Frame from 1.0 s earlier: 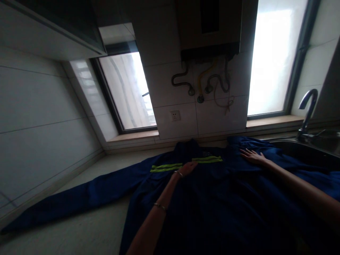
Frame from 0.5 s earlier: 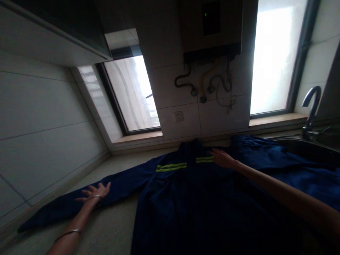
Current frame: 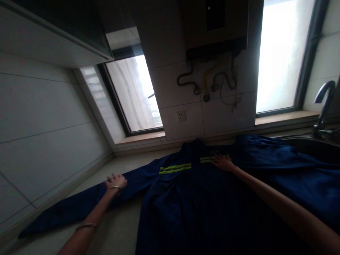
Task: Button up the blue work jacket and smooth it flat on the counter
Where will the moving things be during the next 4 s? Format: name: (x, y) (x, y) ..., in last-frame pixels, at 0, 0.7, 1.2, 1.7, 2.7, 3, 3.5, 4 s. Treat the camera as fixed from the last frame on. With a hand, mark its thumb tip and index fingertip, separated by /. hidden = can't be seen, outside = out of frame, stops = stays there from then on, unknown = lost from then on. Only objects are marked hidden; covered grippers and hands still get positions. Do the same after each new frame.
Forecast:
blue work jacket with yellow reflective stripes: (197, 197) (200, 189) (199, 185) (199, 186) (198, 187) (199, 190) (201, 201) (205, 211)
right hand: (214, 164)/(211, 158) (214, 156)/(214, 152) (189, 136)/(190, 136) unknown

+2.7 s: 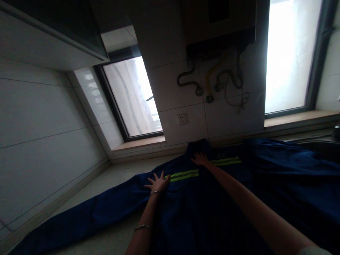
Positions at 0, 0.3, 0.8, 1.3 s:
blue work jacket with yellow reflective stripes: (204, 203) (206, 207) (209, 223) (215, 241)
left hand: (170, 174)/(162, 172) (169, 174)/(162, 172) (180, 181)/(177, 174) (213, 222)/(205, 225)
right hand: (191, 158)/(195, 154) (197, 157)/(198, 152) (217, 189)/(214, 186) outside

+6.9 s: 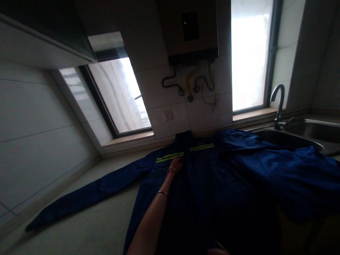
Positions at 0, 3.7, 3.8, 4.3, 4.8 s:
blue work jacket with yellow reflective stripes: (190, 186) (188, 188) (187, 189) (187, 191) (187, 192)
left hand: (181, 162)/(183, 162) outside/(205, 254) (200, 245)/(209, 231) (174, 246)/(192, 229) (188, 203)/(192, 196)

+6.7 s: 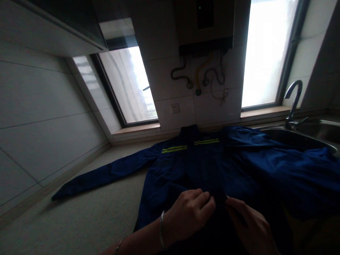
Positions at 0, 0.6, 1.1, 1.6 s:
left hand: (211, 208)/(216, 201) (211, 205)/(218, 203) (213, 207)/(218, 204) (217, 217)/(223, 210)

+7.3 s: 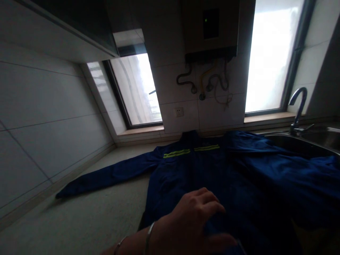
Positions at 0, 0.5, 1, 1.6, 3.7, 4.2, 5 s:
blue work jacket with yellow reflective stripes: (194, 183) (195, 191) (197, 190) (197, 191) (189, 172) stops
left hand: (228, 233)/(228, 214) (226, 252)/(229, 245) (227, 230)/(225, 222) (223, 224)/(221, 217) unknown

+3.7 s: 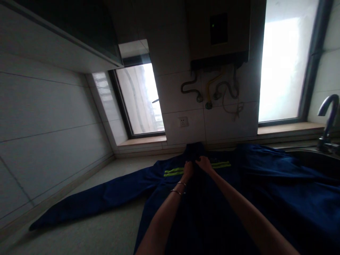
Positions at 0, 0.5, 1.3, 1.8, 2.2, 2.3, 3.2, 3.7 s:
right hand: (196, 160)/(199, 159) (200, 160)/(199, 159) (199, 161)/(197, 162) (199, 162)/(197, 163) (196, 164)/(195, 160) (197, 164)/(195, 161) (198, 163)/(195, 163) (213, 160)/(209, 160)

